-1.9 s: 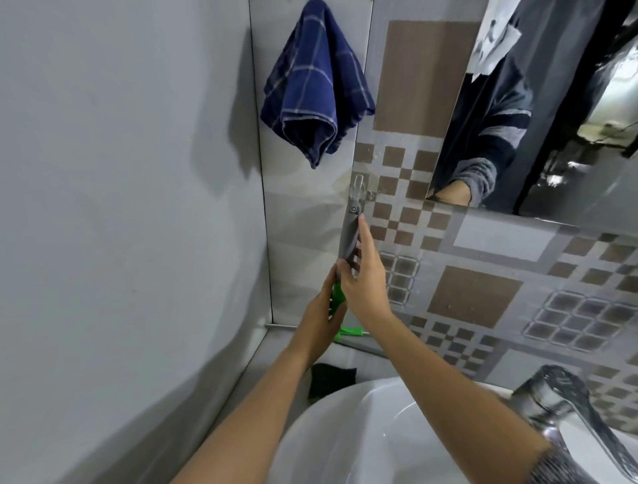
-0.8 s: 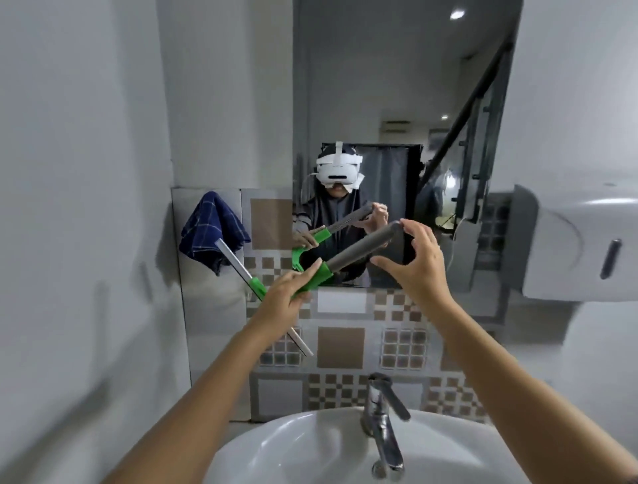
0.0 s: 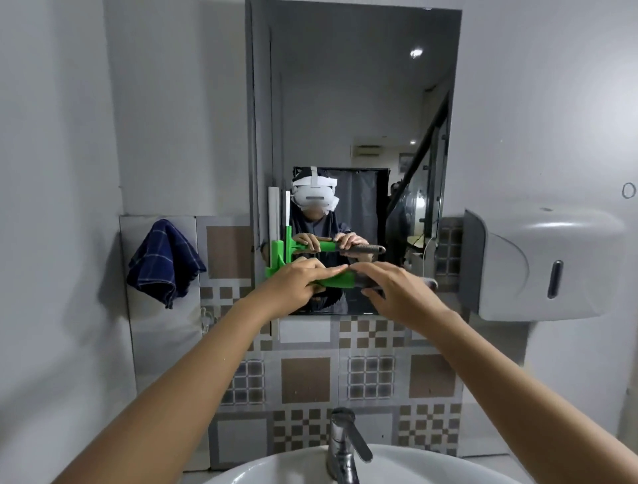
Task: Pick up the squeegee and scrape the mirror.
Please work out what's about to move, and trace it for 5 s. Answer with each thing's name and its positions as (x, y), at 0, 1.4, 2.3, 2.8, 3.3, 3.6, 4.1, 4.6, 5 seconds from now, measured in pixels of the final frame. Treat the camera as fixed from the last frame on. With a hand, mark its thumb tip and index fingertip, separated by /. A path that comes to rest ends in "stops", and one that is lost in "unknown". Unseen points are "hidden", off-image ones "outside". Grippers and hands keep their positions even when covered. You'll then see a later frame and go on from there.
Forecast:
green and gray squeegee: (335, 278) (293, 66) (370, 71) (429, 78) (396, 116) (386, 123) (306, 116) (319, 137) (374, 143)
left hand: (319, 282)/(344, 258) (293, 212)/(268, 179) (296, 215)/(271, 180) (292, 218)/(269, 182) (279, 217)/(254, 181) (297, 220)/(271, 182) (291, 233)/(271, 196) (291, 238)/(270, 208) (295, 243)/(271, 209)
right hand: (369, 286)/(355, 261) (310, 75)/(302, 58) (384, 85)/(380, 70) (444, 101)/(441, 87) (396, 138)/(402, 140) (376, 140)/(378, 149) (304, 135)/(311, 142) (330, 159)/(340, 145) (386, 156)/(386, 136)

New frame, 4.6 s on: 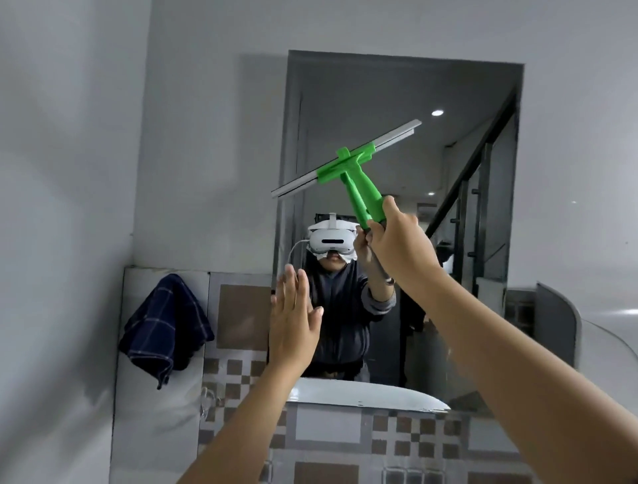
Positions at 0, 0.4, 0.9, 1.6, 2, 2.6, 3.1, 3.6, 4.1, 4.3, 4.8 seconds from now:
green and gray squeegee: (367, 192) (428, 201) (505, 236) (418, 274) (386, 258) (354, 261) (391, 258) (468, 289) (474, 319) (470, 325) (451, 347)
left hand: (320, 305)/(298, 268) (323, 311)/(298, 269) (324, 309)/(297, 269) (300, 323)/(278, 277) (317, 335)/(301, 292) (315, 350)/(295, 314) (316, 355)/(296, 314) (318, 354)/(298, 312) (318, 354)/(294, 313) stops
right hand: (375, 216)/(387, 200) (444, 216)/(444, 192) (515, 266)/(515, 255) (399, 292)/(396, 297) (367, 277)/(372, 279) (364, 288)/(373, 266) (410, 280)/(417, 260) (497, 321)/(495, 291) (483, 352)/(493, 321) (475, 358)/(486, 329) (442, 373)/(446, 372)

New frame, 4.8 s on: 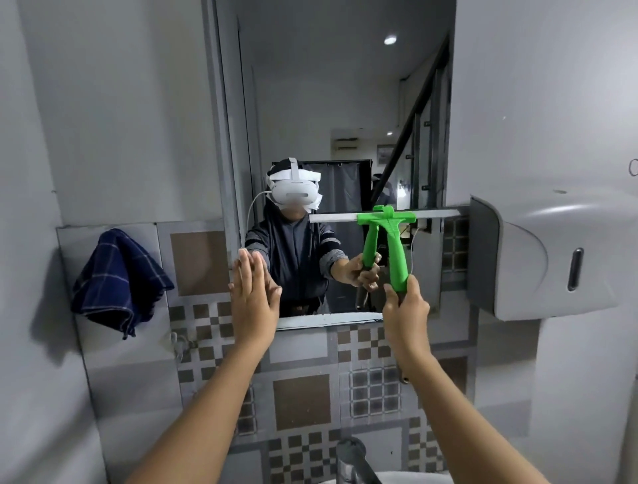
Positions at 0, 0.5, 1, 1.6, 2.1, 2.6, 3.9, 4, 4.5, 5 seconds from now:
green and gray squeegee: (397, 261) (349, 274) (315, 289) (314, 290) (327, 277) (364, 278) (407, 322) (401, 327) (351, 353) (316, 373)
left hand: (279, 288)/(251, 254) (273, 302)/(249, 268) (273, 321)/(246, 288) (277, 325)/(240, 306) (278, 324)/(240, 310) (281, 320)/(241, 305) (265, 263)/(238, 233) (264, 264)/(238, 233) (257, 272)/(238, 235) (256, 272)/(237, 236)
right hand: (390, 284)/(393, 283) (333, 290)/(333, 298) (301, 312)/(307, 318) (318, 320)/(327, 296) (351, 308)/(355, 285) (390, 297)/(391, 277) (401, 345)/(404, 347) (391, 347)/(392, 355) (336, 370)/(335, 378) (301, 399)/(305, 402)

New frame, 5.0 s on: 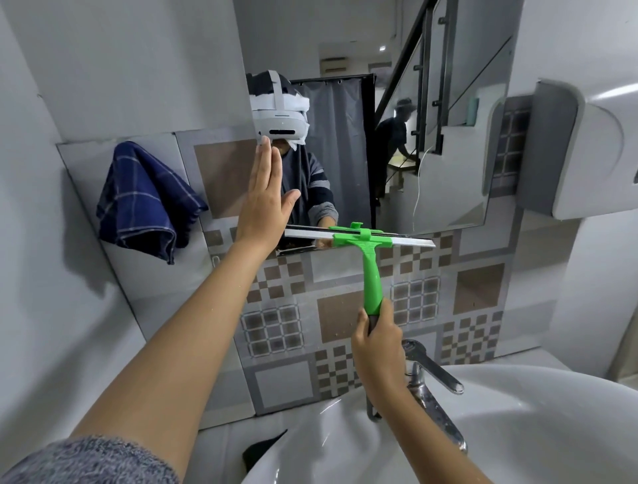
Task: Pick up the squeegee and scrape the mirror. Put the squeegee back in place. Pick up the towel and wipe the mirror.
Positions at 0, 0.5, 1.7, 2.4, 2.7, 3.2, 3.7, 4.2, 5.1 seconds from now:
green and gray squeegee: (372, 284) (365, 293) (346, 254) (249, 310) (232, 335) (229, 388) (236, 385) (244, 361) (244, 361)
blue plaid towel: (147, 202) (147, 202) (147, 202) (147, 202) (147, 202) (147, 202) (147, 202) (147, 202) (174, 179)
left hand: (295, 187)/(272, 144) (292, 195)/(273, 152) (343, 274)/(344, 232) (255, 337)/(236, 304) (238, 365)/(218, 328) (237, 410)/(215, 375) (242, 404)/(220, 371) (159, 311)/(155, 292) (157, 164)/(124, 110)
right hand: (359, 310)/(363, 311) (362, 319)/(371, 311) (388, 253)/(372, 219) (244, 280)/(284, 218) (222, 316)/(244, 254) (220, 374)/(231, 315) (223, 373)/(235, 317) (230, 308)/(233, 267) (172, 100)/(155, 103)

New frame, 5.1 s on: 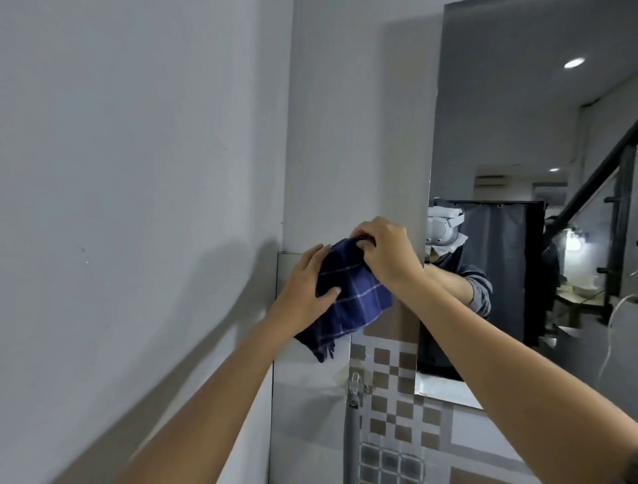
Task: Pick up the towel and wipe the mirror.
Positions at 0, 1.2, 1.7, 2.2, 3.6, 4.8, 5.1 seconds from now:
blue plaid towel: (346, 296) (493, 456) outside (620, 344) (541, 80) (492, 64) (586, 24)
left hand: (340, 285)/(331, 243) (489, 417)/(509, 371) outside/(478, 432) (576, 310)/(557, 250) (523, 73)/(513, 18) (474, 183)/(457, 144) (472, 186)/(456, 145)
right hand: (366, 241)/(352, 241) (546, 449)/(543, 398) outside/(577, 451) outside (588, 28)/outside (454, 69)/(509, 2) (543, 28)/outside

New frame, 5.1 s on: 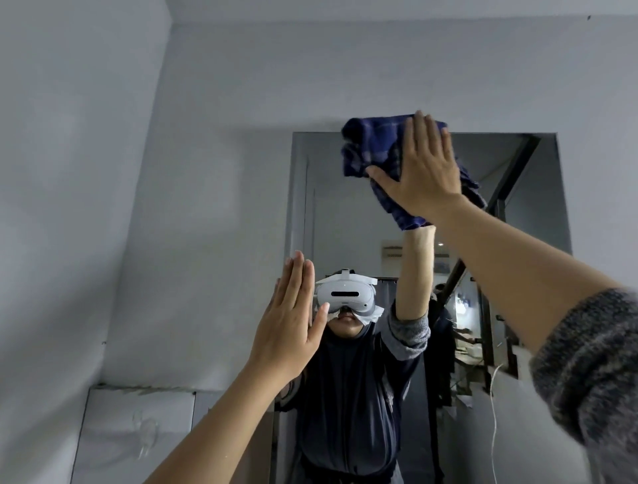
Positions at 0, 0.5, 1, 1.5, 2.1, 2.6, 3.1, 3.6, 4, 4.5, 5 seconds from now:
blue plaid towel: (404, 168) (516, 207) (372, 194) (464, 233) (410, 257) (414, 312) (484, 375) (330, 368) (497, 383) (490, 440) outside
left hand: (324, 304)/(307, 260) (327, 303)/(305, 265) (337, 357)/(312, 308) (339, 358)/(312, 310) (334, 397)/(312, 342) (325, 442)/(303, 385) outside/(291, 434) outside/(290, 462) outside/(286, 461) (318, 342)/(296, 298) (321, 335)/(299, 290)
right hand: (371, 165)/(415, 118) (485, 190)/(560, 185) (341, 186)/(391, 151) (432, 241)/(463, 189) (374, 245)/(434, 225) (390, 330)/(400, 272) (449, 355)/(518, 351) (303, 393)/(320, 332) (464, 388)/(494, 329) (469, 420)/(543, 431) outside/(308, 448)

